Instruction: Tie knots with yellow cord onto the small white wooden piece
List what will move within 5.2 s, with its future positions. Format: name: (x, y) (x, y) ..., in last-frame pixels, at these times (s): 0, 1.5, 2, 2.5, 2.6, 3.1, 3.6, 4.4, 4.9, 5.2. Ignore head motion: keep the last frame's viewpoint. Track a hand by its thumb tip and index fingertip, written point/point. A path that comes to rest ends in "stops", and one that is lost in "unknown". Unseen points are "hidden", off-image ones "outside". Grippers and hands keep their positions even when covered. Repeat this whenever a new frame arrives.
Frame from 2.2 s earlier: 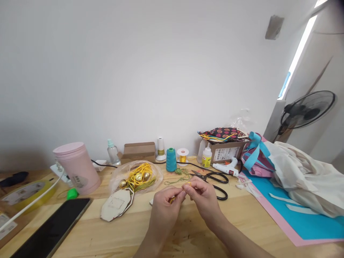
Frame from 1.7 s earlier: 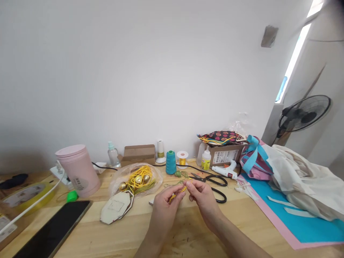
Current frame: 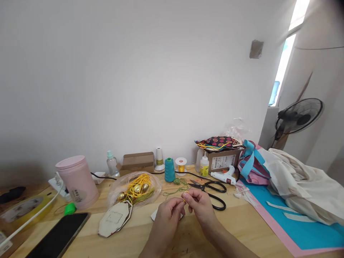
yellow knotted cord: (184, 201) (174, 188) (170, 177) (161, 198) (161, 204) (175, 202) (173, 204) (172, 206) (172, 206) (177, 204)
fan-shaped white wooden piece: (155, 215) (177, 212) (179, 219) (182, 226) (178, 231) (181, 243) (182, 243) (184, 243) (183, 247) (182, 243)
left hand: (183, 201)/(189, 211) (182, 183)/(184, 184) (171, 163)/(173, 164) (158, 181)/(163, 180) (159, 184)/(162, 184) (171, 187)/(169, 175) (169, 191)/(167, 184) (170, 192)/(172, 189) (165, 188)/(165, 181) (176, 196)/(179, 193)
right hand: (183, 193)/(184, 204) (184, 200)/(169, 200) unknown

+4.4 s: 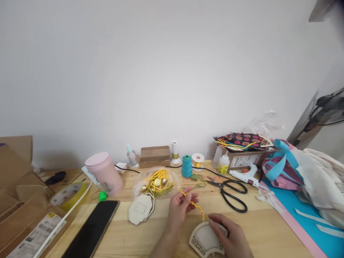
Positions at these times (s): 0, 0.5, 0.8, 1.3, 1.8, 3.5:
yellow knotted cord: (192, 204) (192, 203) (196, 202) (200, 199) (193, 200) (190, 191)
fan-shaped white wooden piece: (206, 240) (206, 245) (205, 241) (208, 237) (209, 236) (201, 226)
left hand: (192, 193)/(192, 188) (186, 189)/(184, 179) (197, 197)/(199, 192) (208, 213)/(204, 199) (194, 195)/(192, 187) (192, 229)/(195, 208)
right hand: (211, 221)/(207, 218) (212, 222)/(207, 225) (211, 223)/(207, 216) (215, 218)/(213, 212) (216, 218)/(212, 216) (232, 225)/(225, 212)

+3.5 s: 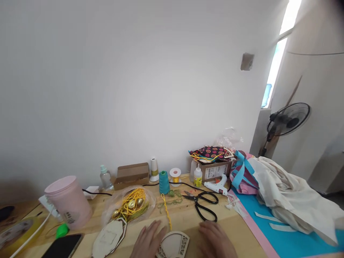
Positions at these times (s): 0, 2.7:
left hand: (164, 252)/(168, 226) (147, 208)/(147, 199)

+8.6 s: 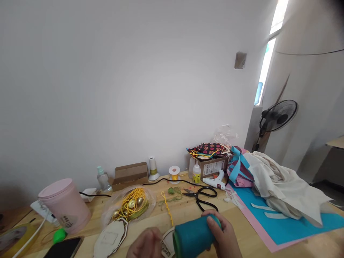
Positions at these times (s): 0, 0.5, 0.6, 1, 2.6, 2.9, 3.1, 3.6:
teal thread spool: (196, 236) (214, 213) (214, 214) (208, 223) hidden (231, 216) (231, 241) (238, 239)
right hand: (209, 213)/(206, 215) (228, 205)/(226, 206) (226, 206)/(225, 207) (216, 210)/(218, 213) unknown

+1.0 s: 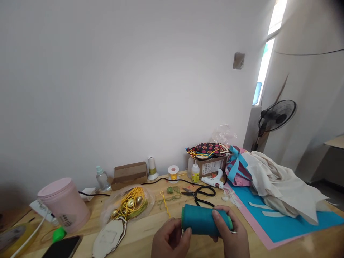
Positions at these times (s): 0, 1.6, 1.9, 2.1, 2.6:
teal thread spool: (205, 221) hidden (228, 214) (228, 238) (235, 236)

